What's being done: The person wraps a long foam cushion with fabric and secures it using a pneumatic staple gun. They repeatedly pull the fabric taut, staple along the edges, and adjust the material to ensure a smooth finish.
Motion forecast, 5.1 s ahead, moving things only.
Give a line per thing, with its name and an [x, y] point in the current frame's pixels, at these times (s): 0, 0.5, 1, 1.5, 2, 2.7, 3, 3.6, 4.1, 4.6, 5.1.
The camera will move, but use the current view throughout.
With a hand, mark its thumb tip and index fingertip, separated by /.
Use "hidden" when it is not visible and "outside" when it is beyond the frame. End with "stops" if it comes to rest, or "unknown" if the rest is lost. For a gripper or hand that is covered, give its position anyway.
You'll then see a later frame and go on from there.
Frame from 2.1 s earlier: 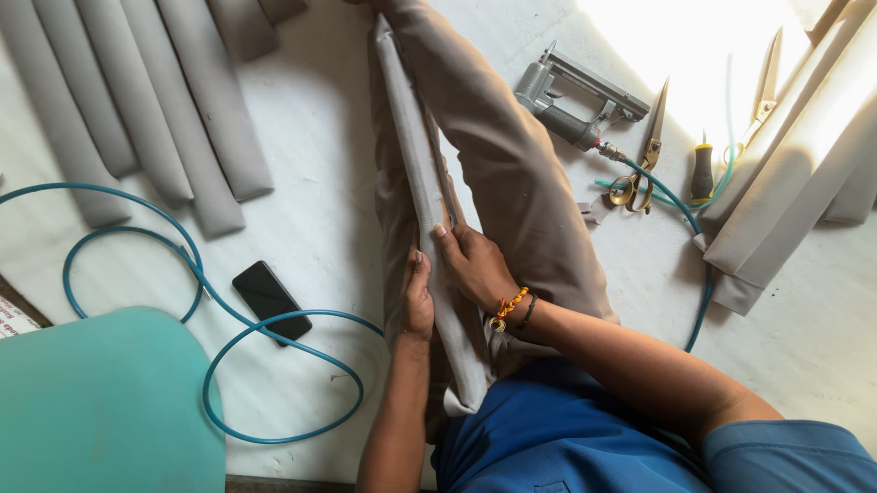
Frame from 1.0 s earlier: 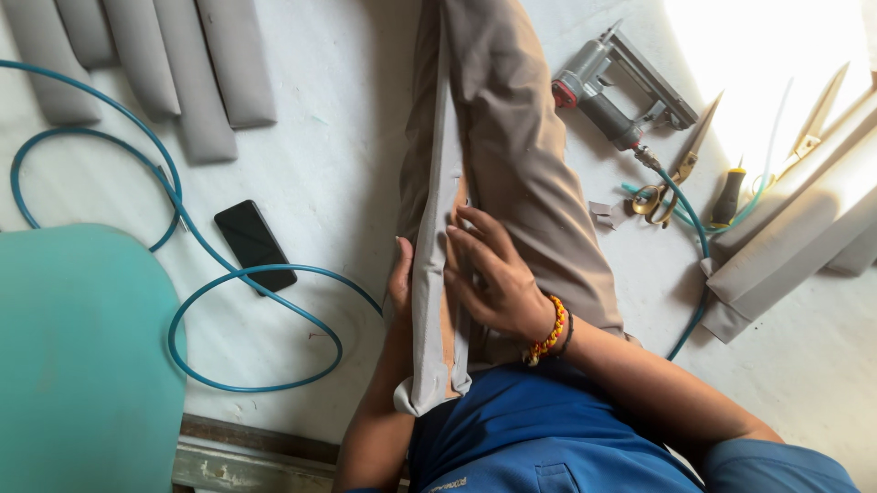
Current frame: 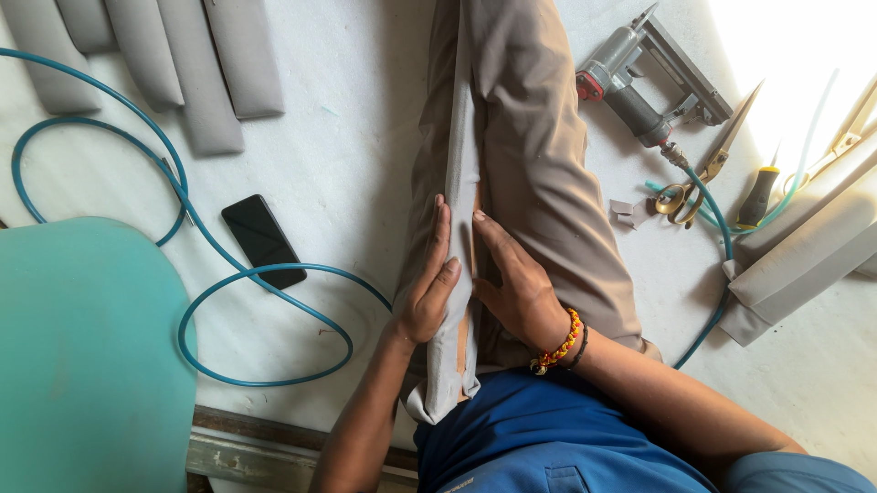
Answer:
grey and red pneumatic staple gun: [644, 85] [644, 85] [634, 77] [789, 165] [567, 230] [564, 236] [556, 234] [551, 257] [568, 253] [560, 279] [561, 268]
left hand: [451, 259]/[442, 204] [461, 270]/[450, 203] [462, 268]/[467, 205] [463, 267]/[481, 209] [471, 264]/[478, 219] [474, 272]/[503, 255] [474, 273]/[502, 260] [466, 264]/[450, 196] [454, 266]/[423, 205] [430, 285]/[447, 240] [449, 297]/[444, 245]
right hand: [475, 284]/[476, 221] [509, 284]/[510, 237] [602, 128]/[630, 104] [773, 209]/[775, 179] [569, 260]/[562, 253] [581, 266]/[566, 256] [575, 266]/[567, 255] [571, 297]/[556, 270] [585, 291]/[559, 263] [575, 320]/[572, 305] [570, 308]/[575, 297]

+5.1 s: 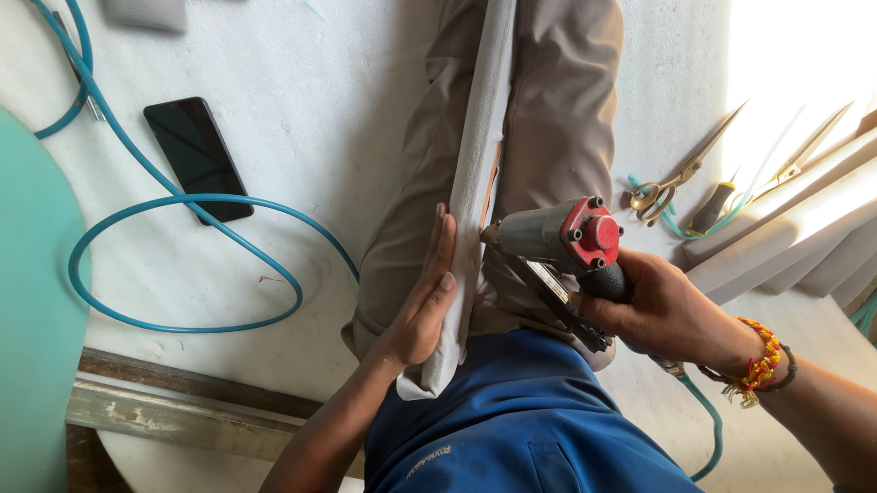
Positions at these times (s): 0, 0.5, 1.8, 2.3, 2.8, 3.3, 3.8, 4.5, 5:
grey and red pneumatic staple gun: [569, 260] [589, 248] [558, 275] [570, 273] [571, 271] [558, 280] [566, 269] [564, 258] [567, 287]
left hand: [447, 275]/[445, 215] [465, 285]/[463, 215] [471, 279]/[442, 209] [470, 314]/[438, 232] [471, 323]/[452, 246] [464, 315]/[465, 259] [463, 318]/[470, 260] [464, 323]/[435, 259] [464, 318]/[456, 264]
right hand: [572, 304]/[573, 291] [599, 301]/[586, 278] [582, 331]/[564, 297] [589, 320]/[567, 285] [584, 313]/[566, 282] [577, 341]/[565, 313] [578, 321]/[562, 286] [581, 311]/[560, 273] [587, 346]/[579, 324]

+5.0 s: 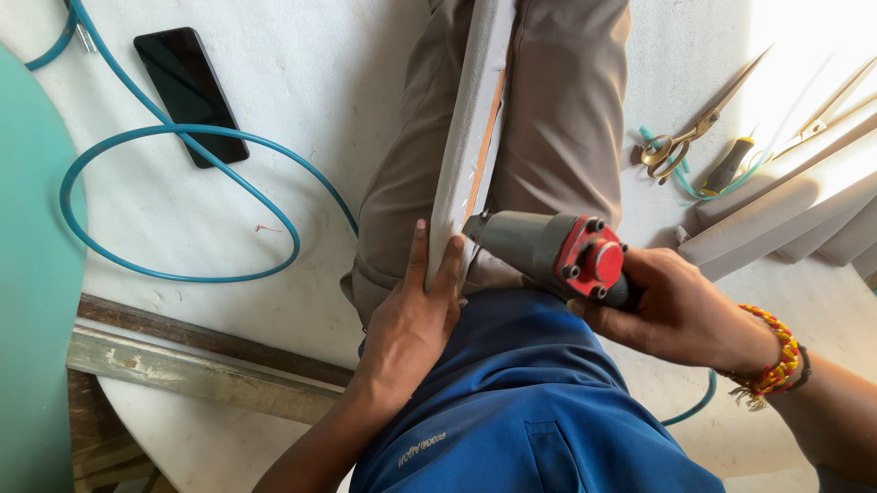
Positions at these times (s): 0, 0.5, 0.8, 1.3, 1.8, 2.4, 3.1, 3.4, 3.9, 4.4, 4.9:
long grey fabric-wrapped cushion: [474, 123] [473, 119] [473, 124] [481, 115] [481, 113] [490, 120] [469, 122] [513, 141] [487, 127] [531, 113] [636, 19]
grey and red pneumatic staple gun: [565, 260] [537, 267] [590, 249] [544, 282] [548, 281] [707, 74] [621, 107] [697, 126] stops
left hand: [459, 293]/[452, 237] [460, 293]/[456, 245] [463, 289]/[471, 250] [467, 290]/[461, 268] [467, 290]/[461, 267] [491, 304]/[436, 224] [479, 271]/[467, 209] [450, 335]/[409, 231] [413, 319]/[373, 237] [431, 301]/[395, 245] [557, 275]/[523, 199]
right hand: [584, 318]/[577, 297] [560, 325]/[562, 301] [595, 312]/[597, 294] [564, 337]/[559, 310] [564, 336]/[563, 315] [669, 118]/[707, 89] [611, 99]/[615, 75] [466, 317]/[447, 274] [484, 113]/[476, 67] outside outside

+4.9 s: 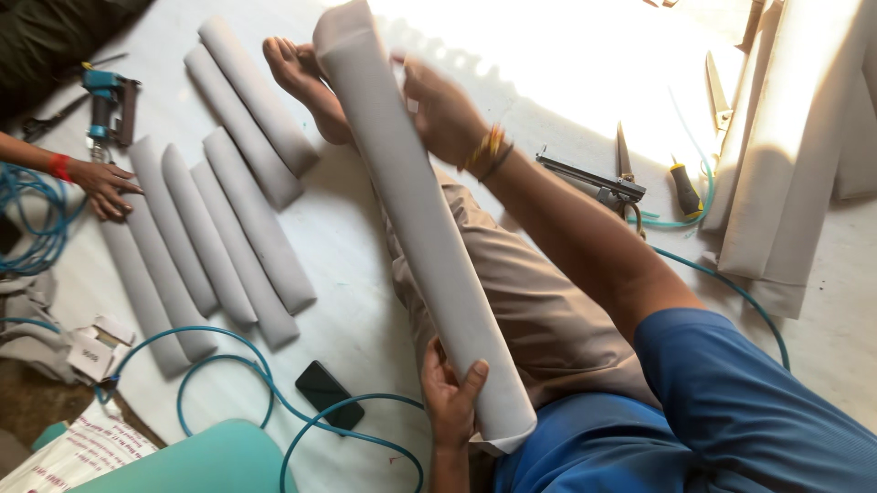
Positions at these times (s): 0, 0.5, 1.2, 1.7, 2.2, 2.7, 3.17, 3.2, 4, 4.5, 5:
long grey fabric-wrapped cushion: [423, 226] [415, 235] [394, 242] [396, 249] [388, 225] [357, 193] [338, 230] [335, 233] [332, 226] [366, 243] [348, 248]
left hand: [487, 360]/[456, 326] [398, 269]/[414, 247] [387, 276]/[411, 249] [401, 290]/[425, 267] [427, 314]/[451, 285] [392, 312]/[414, 266] [355, 297]/[310, 222] [342, 297]/[300, 219] [209, 236]/[227, 171] [298, 263]/[309, 220] [328, 255]/[284, 229]
right hand: [394, 94]/[386, 69] [410, 173]/[396, 164] [397, 199]/[383, 196] [396, 209]/[386, 211] [385, 229]/[380, 204] [388, 251]/[386, 198] [393, 283]/[379, 225] [391, 283]/[378, 225] [391, 278]/[381, 218] [419, 286]/[416, 240] [405, 287]/[392, 245]

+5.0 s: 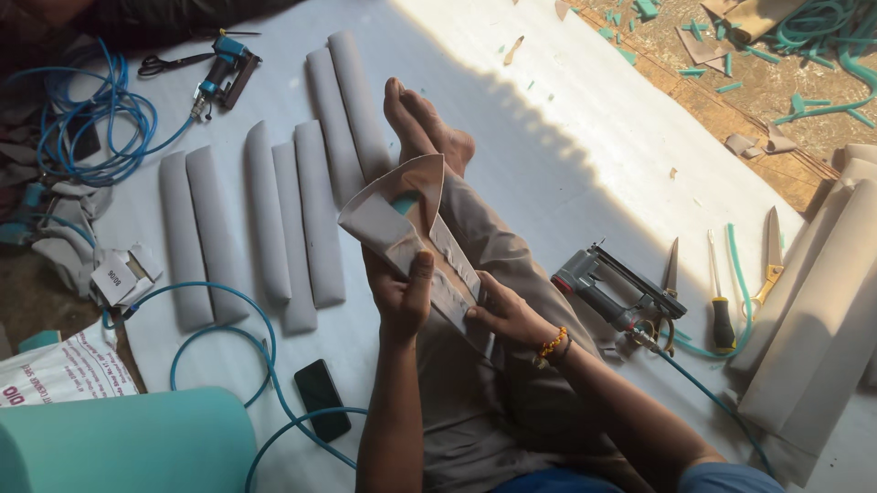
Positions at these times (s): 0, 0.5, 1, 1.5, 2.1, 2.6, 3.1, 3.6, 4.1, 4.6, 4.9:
long grey fabric-wrapped cushion: [433, 260] [413, 250] [409, 250] [415, 254] [409, 262] [403, 263] [400, 251] [411, 251] [416, 260] [413, 264] [419, 271]
grey and red pneumatic staple gun: [614, 292] [614, 292] [614, 292] [614, 292] [614, 292] [614, 292] [614, 292] [614, 292] [614, 280] [615, 278] [627, 271]
left hand: [422, 259]/[391, 225] [399, 288]/[380, 223] [338, 292]/[336, 192] [324, 283]/[332, 178] [328, 290]/[314, 182] [324, 265]/[345, 190] [387, 232]/[369, 198] [383, 212]/[365, 209] [398, 225]/[387, 218] [399, 232]/[384, 223] [403, 243]/[392, 225]
right hand: [467, 313]/[466, 271] [405, 250]/[409, 220] [387, 218]/[387, 198] [386, 240]/[388, 198] [367, 193]/[377, 186] [372, 183]/[376, 177] [367, 177]/[371, 178] [359, 169]/[366, 169] [582, 286]/[604, 278] [585, 306]/[605, 286] [551, 255]/[561, 235]

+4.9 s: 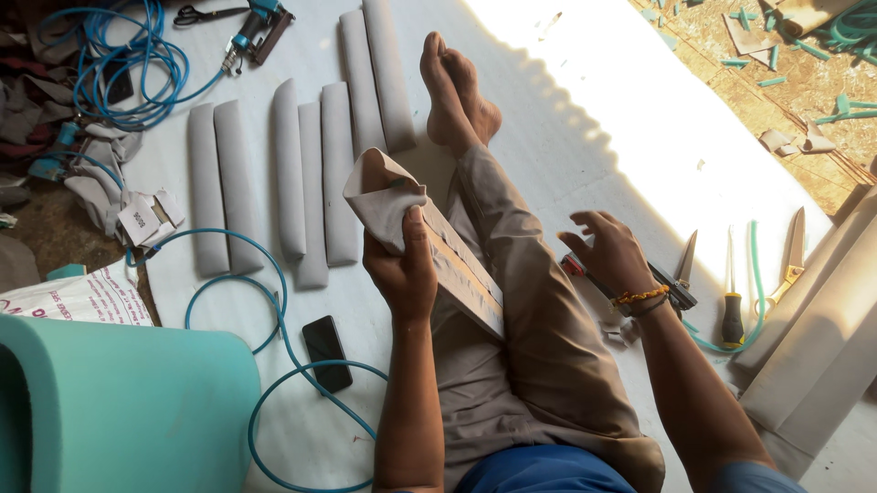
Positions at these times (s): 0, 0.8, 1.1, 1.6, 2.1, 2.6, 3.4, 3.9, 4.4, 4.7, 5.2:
long grey fabric-wrapped cushion: [430, 244] [441, 258] [448, 268] [450, 268] [453, 257] [444, 262] [444, 257] [439, 264] [432, 263] stops
left hand: [416, 215]/[407, 198] [439, 217]/[418, 197] [442, 225]/[431, 203] [446, 234]/[421, 179] [427, 240]/[415, 182] [440, 258]/[411, 192] [450, 272]/[417, 198] [447, 274]/[441, 208] [468, 278]/[409, 203] [398, 285]/[407, 208] [408, 257]/[396, 215]
right hand: [561, 241]/[573, 221] [409, 201]/[355, 191] [415, 225]/[402, 216] [468, 209]/[447, 205] [455, 207]/[446, 192] [440, 256]/[444, 241] [448, 273]/[445, 258] [442, 269]/[439, 259] [432, 273]/[436, 261] [437, 269]/[438, 265] [422, 278]/[433, 264]

